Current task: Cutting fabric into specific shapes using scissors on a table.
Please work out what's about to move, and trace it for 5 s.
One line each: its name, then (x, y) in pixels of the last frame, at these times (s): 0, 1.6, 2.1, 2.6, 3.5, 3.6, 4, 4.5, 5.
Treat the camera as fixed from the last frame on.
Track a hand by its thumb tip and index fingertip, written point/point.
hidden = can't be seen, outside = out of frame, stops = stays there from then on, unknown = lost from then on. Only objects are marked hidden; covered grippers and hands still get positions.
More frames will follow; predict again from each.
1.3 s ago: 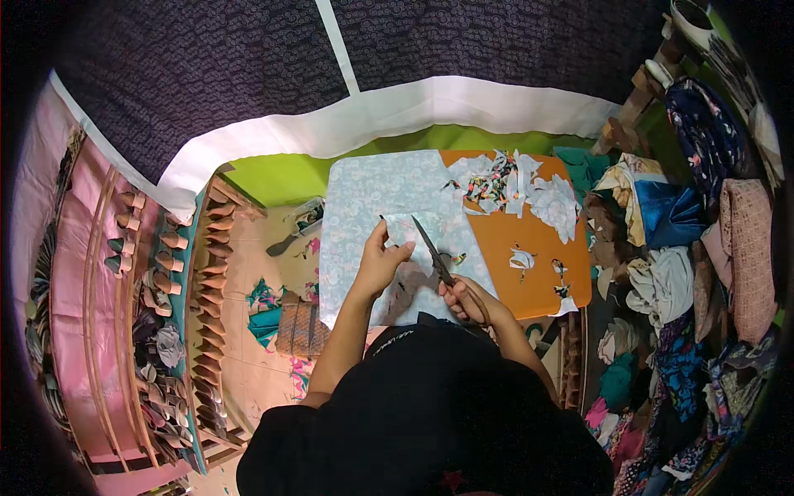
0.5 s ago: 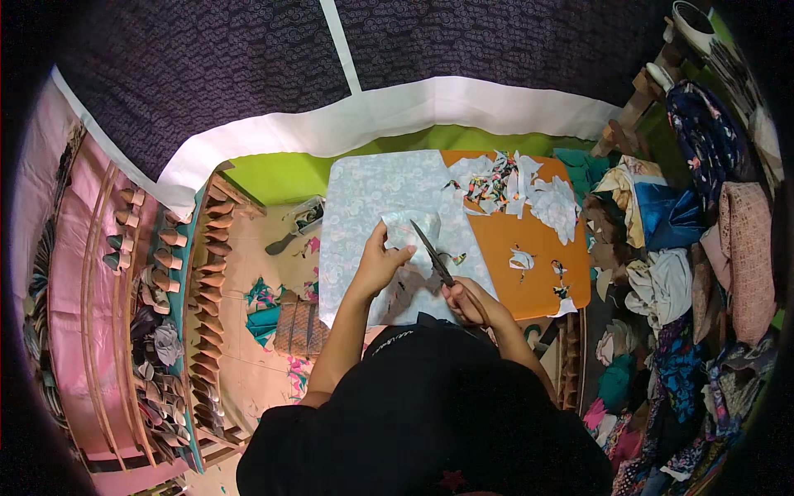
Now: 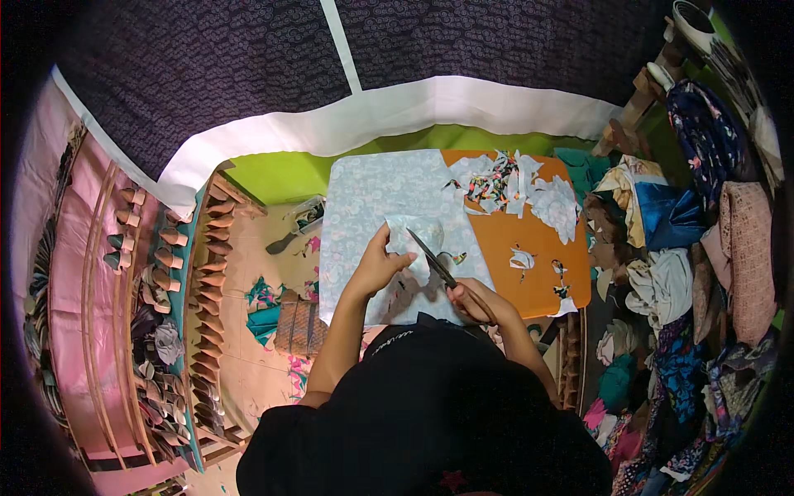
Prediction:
left hand: (414, 256)/(409, 228) (418, 266)/(416, 233) (414, 244)/(405, 235) (420, 241)/(416, 240) stops
right hand: (453, 289)/(454, 300) (460, 285)/(452, 299) (451, 286)/(454, 292) (457, 277)/(440, 290) (459, 273)/(438, 288) (460, 271)/(438, 286) (465, 272)/(439, 285) (467, 276)/(436, 283) (466, 278)/(439, 289)

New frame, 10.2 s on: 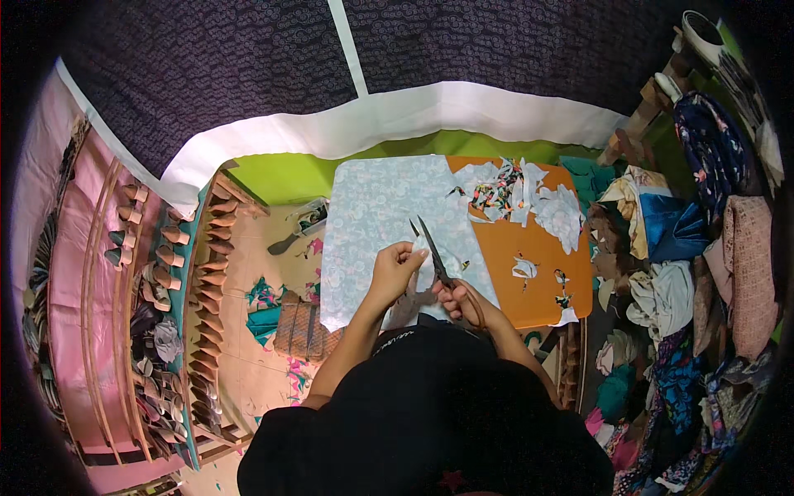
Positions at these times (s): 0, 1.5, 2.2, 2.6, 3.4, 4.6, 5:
pale floral fabric piece: (421, 265) (415, 273) (421, 267) (422, 271) (421, 278) (422, 284) (414, 282)
left hand: (424, 251)/(422, 259) (420, 255)/(420, 259) (419, 243)/(417, 252) (421, 248)/(415, 261) (419, 256)/(414, 268) (420, 260)/(414, 271) (415, 259)/(405, 233)
right hand: (457, 287)/(437, 293) (459, 282)/(447, 295) (452, 285)/(439, 294) (453, 287)/(440, 296) (463, 289)/(432, 305) (456, 298)/(433, 308) (470, 303)/(431, 314)

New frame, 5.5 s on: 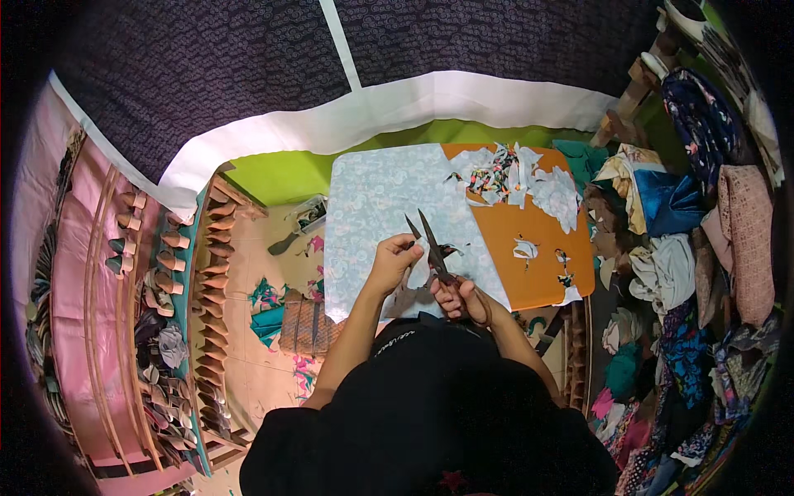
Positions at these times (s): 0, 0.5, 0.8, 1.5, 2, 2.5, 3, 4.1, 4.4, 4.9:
large metal scissors: (438, 263) (439, 263) (440, 260) (439, 254) (439, 249) (439, 249) (440, 251) (459, 233) (485, 240) (485, 242)
pale floral fabric piece: (418, 269) (420, 270) (421, 269) (425, 263) (425, 260) (424, 259) (425, 260) (436, 251) (409, 217) (420, 222)
colorful floral fabric offcut: (445, 252) (439, 252) (446, 248) (441, 235) (440, 230) (439, 231) (440, 232) (452, 233) (429, 249) (429, 249)
left hand: (421, 247)/(421, 246) (419, 244)/(421, 247) (424, 247)/(425, 246) (423, 238)/(426, 232) (421, 237)/(420, 231) (425, 236)/(421, 236) (425, 237)/(422, 236) (436, 232)/(432, 226) (417, 214)/(414, 213) (403, 203)/(411, 210)
right hand: (472, 283)/(435, 292) (456, 284)/(438, 287) (464, 281)/(435, 290) (462, 275)/(439, 279) (463, 271)/(438, 281) (456, 272)/(439, 281) (452, 272)/(440, 283) (462, 250)/(457, 263) (475, 259)/(488, 257) (471, 268)/(486, 257)

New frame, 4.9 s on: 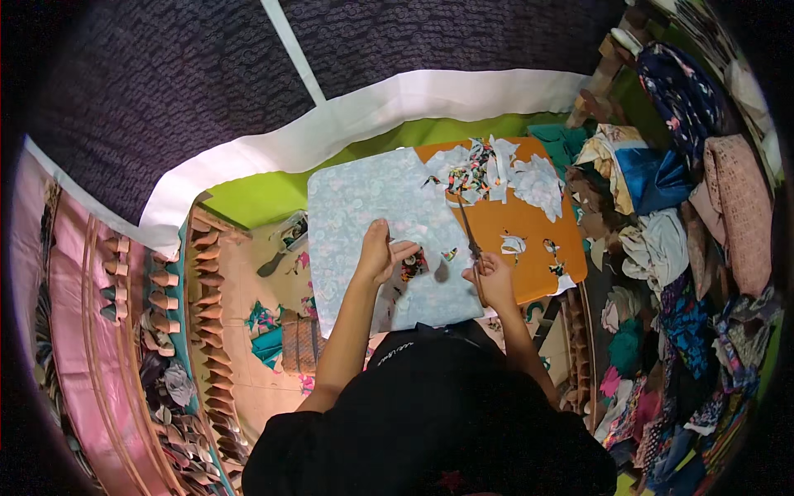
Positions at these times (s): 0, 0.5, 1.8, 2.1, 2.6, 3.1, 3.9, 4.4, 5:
large metal scissors: (473, 246) (497, 235) (539, 226) (488, 255) (472, 272) (477, 274) (469, 274) (470, 258) (473, 240)
pale floral fabric piece: (404, 234) (466, 234) hidden hidden hidden hidden hidden hidden hidden
colorful floral fabric offcut: (413, 264) (413, 264) (413, 264) (426, 250) (426, 244) (430, 255) stops
pale floral fabric piece: hidden hidden hidden hidden hidden (416, 268) (416, 290) (418, 241) (433, 214)
left hand: (384, 218)/(393, 224) (442, 218)/(458, 228) (448, 227)/(447, 227) (414, 261)/(403, 252) (423, 243)/(417, 248) (406, 260)/(406, 270) (411, 278)/(404, 287) (398, 238)/(407, 240) (422, 215)/(418, 212)
right hand: (461, 273)/(475, 260) (482, 252)/(495, 245) (543, 232)/(535, 239) (494, 267)/(498, 270) (472, 287)/(477, 284) (477, 287)/(478, 291) (476, 288)/(480, 286) (479, 278)/(480, 273) (478, 263)/(474, 255)

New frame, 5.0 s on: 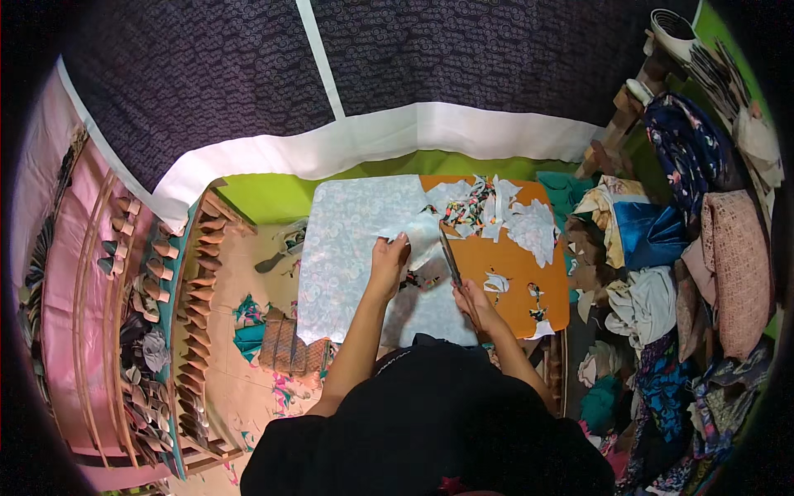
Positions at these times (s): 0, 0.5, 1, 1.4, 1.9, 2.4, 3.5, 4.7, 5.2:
left hand: (406, 238)/(404, 234) (417, 254)/(410, 248) (435, 259)/(408, 239) (438, 256)/(406, 236) (435, 256)/(404, 234) (436, 256)/(407, 231) (430, 264)/(401, 223) (420, 255)/(391, 216) (415, 257)/(387, 216)
right hand: (454, 294)/(453, 285) (453, 301)/(449, 294) (451, 303)/(447, 299) (452, 298)/(447, 303) stops

